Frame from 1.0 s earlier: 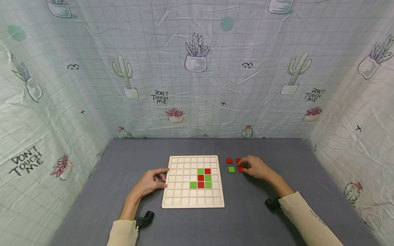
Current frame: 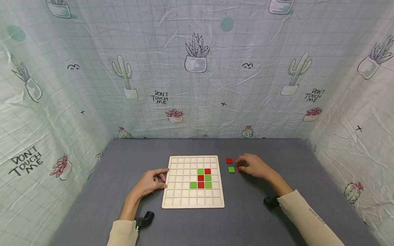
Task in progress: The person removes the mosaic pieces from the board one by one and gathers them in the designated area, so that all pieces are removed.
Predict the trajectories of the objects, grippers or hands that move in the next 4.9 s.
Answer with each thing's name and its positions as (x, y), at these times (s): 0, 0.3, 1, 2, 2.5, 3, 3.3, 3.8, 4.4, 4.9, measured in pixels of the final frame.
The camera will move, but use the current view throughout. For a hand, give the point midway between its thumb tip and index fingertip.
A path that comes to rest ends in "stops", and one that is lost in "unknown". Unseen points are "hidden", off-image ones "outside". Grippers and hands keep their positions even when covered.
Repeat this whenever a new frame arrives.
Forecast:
green square tile: (193, 185) (193, 185) (193, 185) (192, 185) (193, 185) (193, 186) (193, 185) (200, 180) (221, 174) (237, 169)
right hand: (236, 167) (229, 166) (203, 172) (191, 187) (191, 186) (192, 184) (192, 184) (197, 179) (219, 172) (236, 168)

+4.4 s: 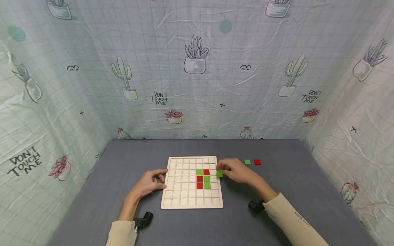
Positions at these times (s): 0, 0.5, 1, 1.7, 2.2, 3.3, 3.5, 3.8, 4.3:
green square tile: (220, 174) (235, 169) (250, 169) (250, 170) (249, 170) (249, 170) (249, 170) hidden hidden
right hand: (218, 172) (234, 168) (248, 167) (248, 168) (248, 170) (248, 169) (247, 167) (240, 167) (222, 167)

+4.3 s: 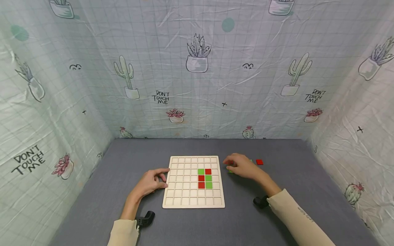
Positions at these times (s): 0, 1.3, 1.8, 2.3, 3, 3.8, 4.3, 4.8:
green square tile: (201, 172) (200, 172) (201, 172) (201, 171) (201, 171) (206, 169) (220, 168) (238, 167)
right hand: (224, 167) (199, 172) (199, 172) (199, 171) (199, 170) (204, 168) (219, 167) (236, 166)

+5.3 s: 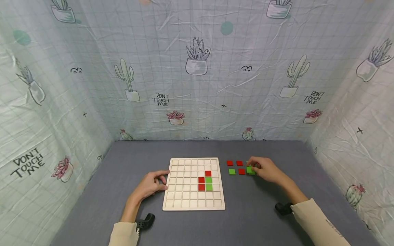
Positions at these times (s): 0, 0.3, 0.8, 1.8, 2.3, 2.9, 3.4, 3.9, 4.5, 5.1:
green square tile: (249, 169) (255, 171) (262, 172) stops
right hand: (248, 168) (254, 170) (261, 170) (260, 172) (258, 171) (232, 170) (214, 171) (207, 174) stops

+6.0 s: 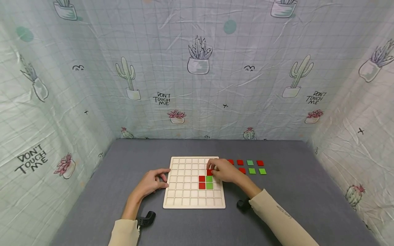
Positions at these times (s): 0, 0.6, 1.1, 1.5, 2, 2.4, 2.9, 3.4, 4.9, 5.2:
red square tile: (209, 173) (224, 176) (236, 179) (235, 181) (234, 181) (234, 181) (234, 181) (234, 181) hidden hidden
right hand: (208, 171) (222, 175) (234, 179) (234, 181) (233, 180) (233, 180) (233, 181) (232, 179) (200, 179) (199, 179)

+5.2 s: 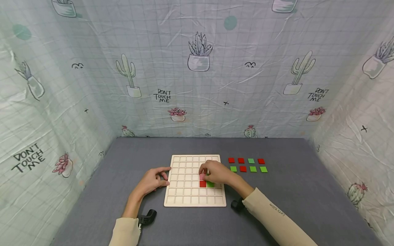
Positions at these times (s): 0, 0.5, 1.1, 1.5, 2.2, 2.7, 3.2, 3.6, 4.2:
red square tile: (202, 177) (203, 176) (215, 173) (235, 175) (247, 178) stops
right hand: (200, 178) (201, 175) (215, 172) (235, 173) (246, 176) (245, 178) (244, 178) (244, 179) (239, 174)

